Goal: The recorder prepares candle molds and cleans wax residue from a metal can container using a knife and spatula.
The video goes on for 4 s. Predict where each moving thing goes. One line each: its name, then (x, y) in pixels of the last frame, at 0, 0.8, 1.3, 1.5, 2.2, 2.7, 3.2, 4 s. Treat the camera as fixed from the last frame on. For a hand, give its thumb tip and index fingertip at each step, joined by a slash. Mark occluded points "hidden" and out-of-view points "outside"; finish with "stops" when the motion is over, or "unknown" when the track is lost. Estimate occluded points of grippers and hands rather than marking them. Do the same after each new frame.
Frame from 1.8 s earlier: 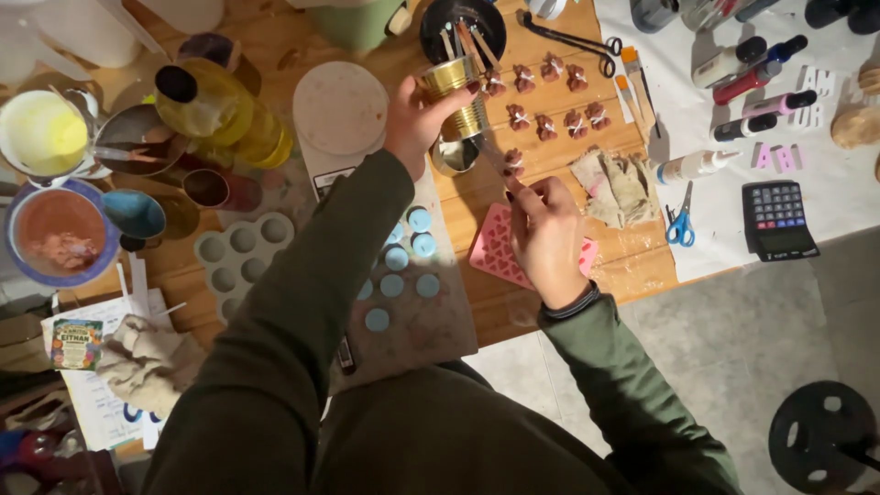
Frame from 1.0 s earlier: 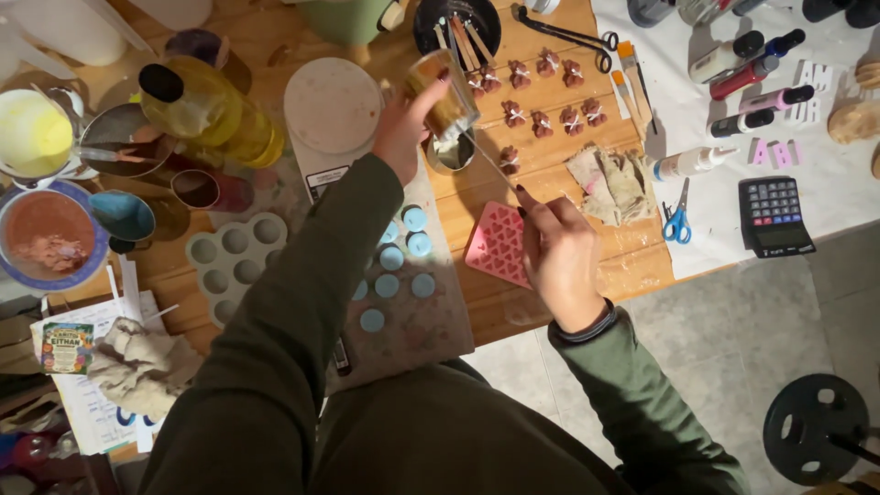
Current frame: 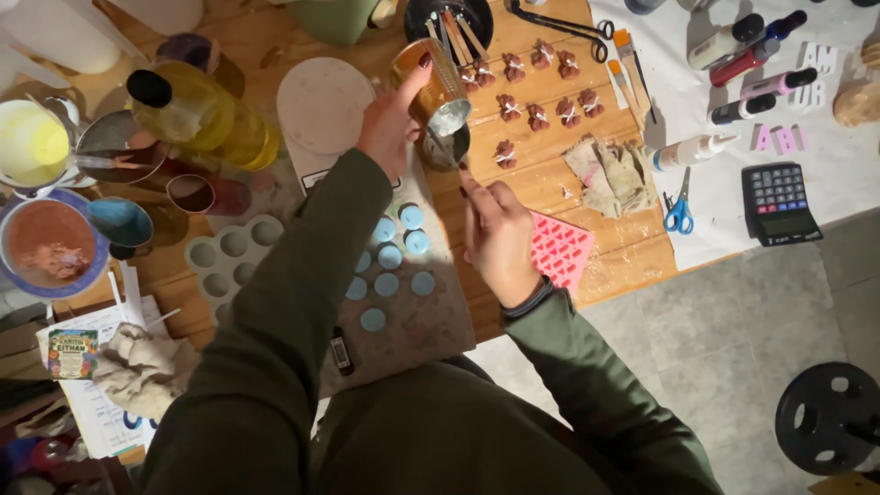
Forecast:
steel table knife: (462, 168) (490, 134) (486, 143) (490, 133) (467, 165) (479, 184) (469, 190) (496, 176)
left hand: (423, 69)/(427, 90) (423, 61)/(431, 74) (425, 60)/(429, 71) (421, 59)/(429, 74) (429, 71)/(431, 64) (442, 89)/(430, 69) (444, 100)/(421, 69) (435, 82)/(427, 80)
right hand: (473, 200)/(464, 174) (506, 149)/(491, 126) (506, 174)/(495, 151) (514, 172)/(501, 138) (481, 207)/(471, 168) (489, 223)/(488, 185) (478, 212)/(477, 184) (510, 215)/(502, 179)

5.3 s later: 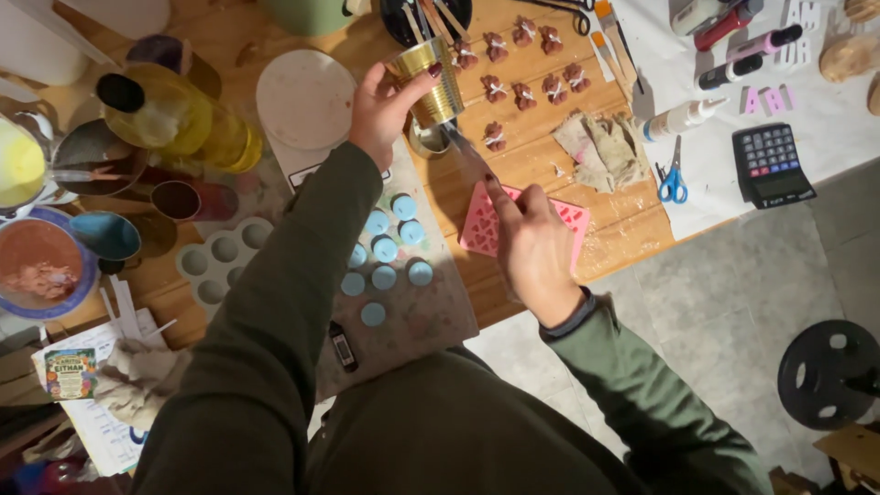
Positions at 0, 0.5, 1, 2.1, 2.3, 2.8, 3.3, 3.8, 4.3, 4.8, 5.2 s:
gold ribbed tin can: (429, 83) (390, 64) (367, 129) (347, 341) (351, 343) (354, 362) (336, 367) (362, 341) (372, 350) (380, 344) (377, 351)
steel table knife: (485, 170) (506, 192) (526, 251) outside outside outside outside outside outside outside outside
left hand: (428, 81)/(416, 62) (352, 50)/(387, 52) (326, 128)/(343, 84) (270, 302)/(365, 280) (270, 298)/(364, 284) (286, 300)/(380, 320) (232, 307)/(358, 333) (257, 283)/(350, 296) (294, 291)/(388, 303) (300, 286)/(388, 290) (297, 288)/(378, 302)
right hand: (508, 219)/(491, 182) (525, 218)/(516, 193) (570, 291)/(560, 257) outside outside outside outside outside outside outside outside

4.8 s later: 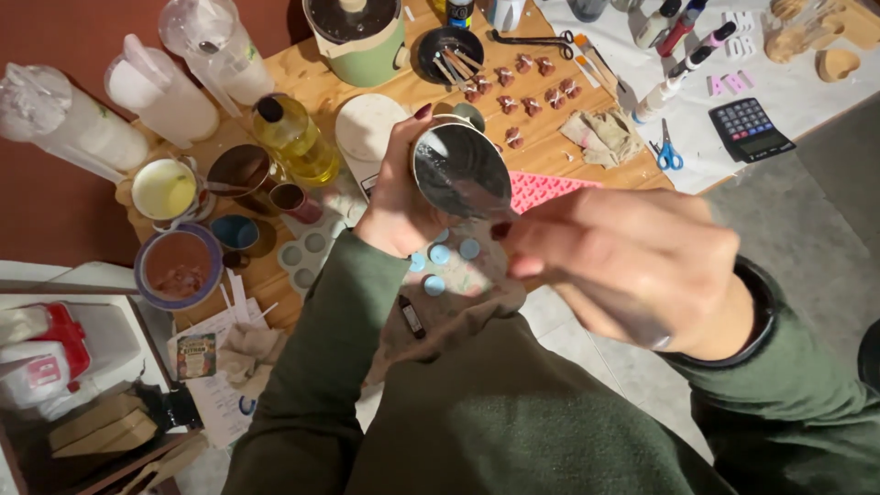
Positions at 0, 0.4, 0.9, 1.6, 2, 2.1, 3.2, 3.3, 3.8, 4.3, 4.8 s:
gold ribbed tin can: (458, 166) (457, 164) (459, 168) (465, 176) (448, 183) (441, 188) (430, 205) (430, 213) (436, 226) (429, 224) (421, 224)
steel table knife: (529, 241) (519, 267) (574, 248) (520, 278) (527, 300) (505, 300) (560, 307) (565, 320) (580, 368) (570, 360) (572, 328)
left hand: (416, 117)/(463, 121) (417, 113)/(459, 120) (423, 117)/(460, 123) (434, 121)/(466, 134) (426, 125)/(472, 140) (417, 129)/(470, 144) (406, 206)/(443, 142) (407, 218)/(437, 152) (415, 247)/(433, 176) (411, 241)/(425, 178) (403, 241)/(416, 171)
right hand: (533, 243)/(523, 235) (548, 296)/(545, 269) (596, 285)/(587, 265) (550, 305)/(563, 297) (524, 339)/(531, 312) (514, 353)/(536, 334) (603, 340)/(590, 311) (604, 358)/(596, 324) (629, 403)/(605, 362) (599, 358)/(585, 330) (599, 361)/(579, 328)

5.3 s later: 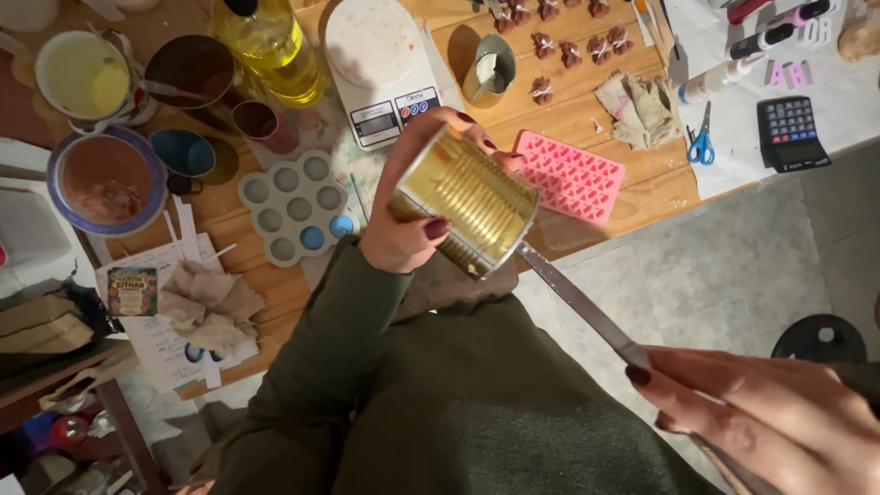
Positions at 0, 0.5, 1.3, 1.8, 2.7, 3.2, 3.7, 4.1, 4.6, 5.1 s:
steel table knife: (633, 353) (702, 259) (695, 233) (688, 237) (687, 239) (676, 244) (705, 234) (690, 240) (694, 242) (692, 234)
left hand: (447, 227)/(462, 126) (451, 226)/(471, 137) (452, 228)/(471, 142) (443, 228)/(469, 136) (448, 228)/(472, 141) (439, 228)/(466, 134) (444, 222)/(469, 132) (446, 225)/(475, 136) (439, 222)/(469, 129) (439, 220)/(469, 128)
right hand: (667, 414)/(646, 370) (770, 276)/(737, 266) (767, 239)/(722, 226) (767, 251)/(714, 238) (770, 260)/(716, 240) (758, 262)/(705, 239) (780, 252)/(738, 237) (771, 261)/(715, 238) (766, 268)/(724, 247) (770, 262)/(721, 240)

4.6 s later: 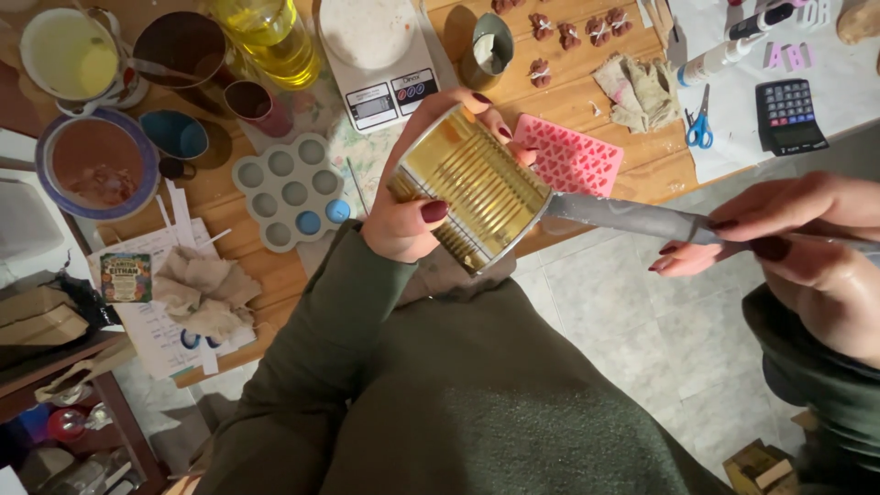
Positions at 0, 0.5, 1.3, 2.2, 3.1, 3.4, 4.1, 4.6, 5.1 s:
gold ribbed tin can: (470, 187) (466, 182) (471, 186) (470, 181) (468, 183) (465, 176) stops
steel table knife: (701, 230) (699, 222) (691, 236) (680, 236) (660, 249) (667, 248) (593, 348) (599, 284) (605, 304)
left hand: (441, 209)/(472, 111) (440, 207)/(471, 110) (443, 208)/(474, 112) (442, 204)/(474, 106) (437, 202)/(472, 107) (433, 196)/(469, 103) (423, 186)/(459, 102) (422, 182)/(463, 106) (434, 184)/(473, 99)
right hand: (775, 256)/(733, 235) (779, 251)/(731, 228) (767, 265)/(724, 243) (759, 270)/(718, 249) (742, 282)/(692, 261) (736, 275)/(695, 269) (612, 380)/(613, 358) (614, 341)/(626, 317) (624, 361)/(630, 334)

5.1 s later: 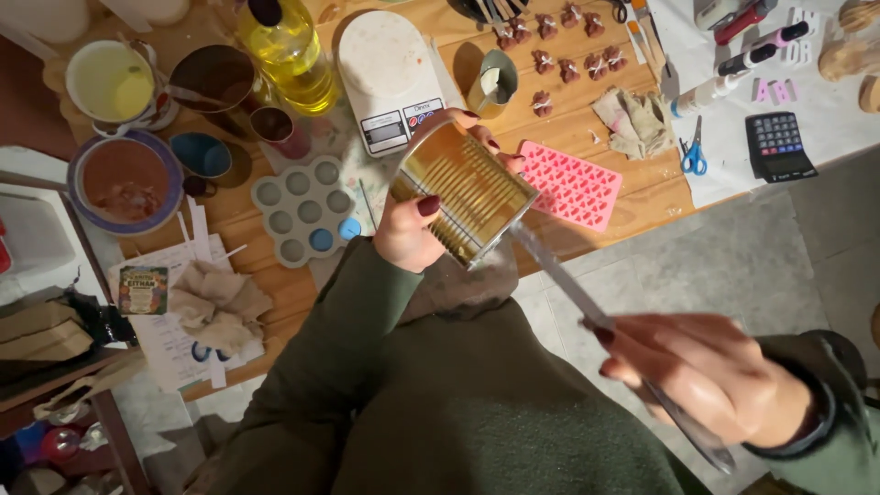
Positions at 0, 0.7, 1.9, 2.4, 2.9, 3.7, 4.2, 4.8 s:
gold ribbed tin can: (463, 191) (469, 170) (478, 181) (483, 182) (490, 174) (488, 171) (489, 173) (487, 185)
steel table knife: (598, 316) (595, 319) (558, 288) (582, 288) (570, 273) (576, 273) (565, 280) (564, 293)
left hand: (435, 205)/(470, 128) (413, 149)/(465, 119) (421, 127)/(486, 133) (426, 130)/(490, 133) (430, 124)/(490, 127) (428, 128)/(484, 126) (429, 130)/(485, 130) (434, 135)/(491, 136)
right hand: (618, 371)/(623, 345) (605, 375)/(616, 336) (559, 307)/(561, 286) (583, 308)/(576, 289) (571, 280)/(568, 258) (579, 287)/(575, 270) (575, 293)/(569, 275) (577, 316)/(570, 294)

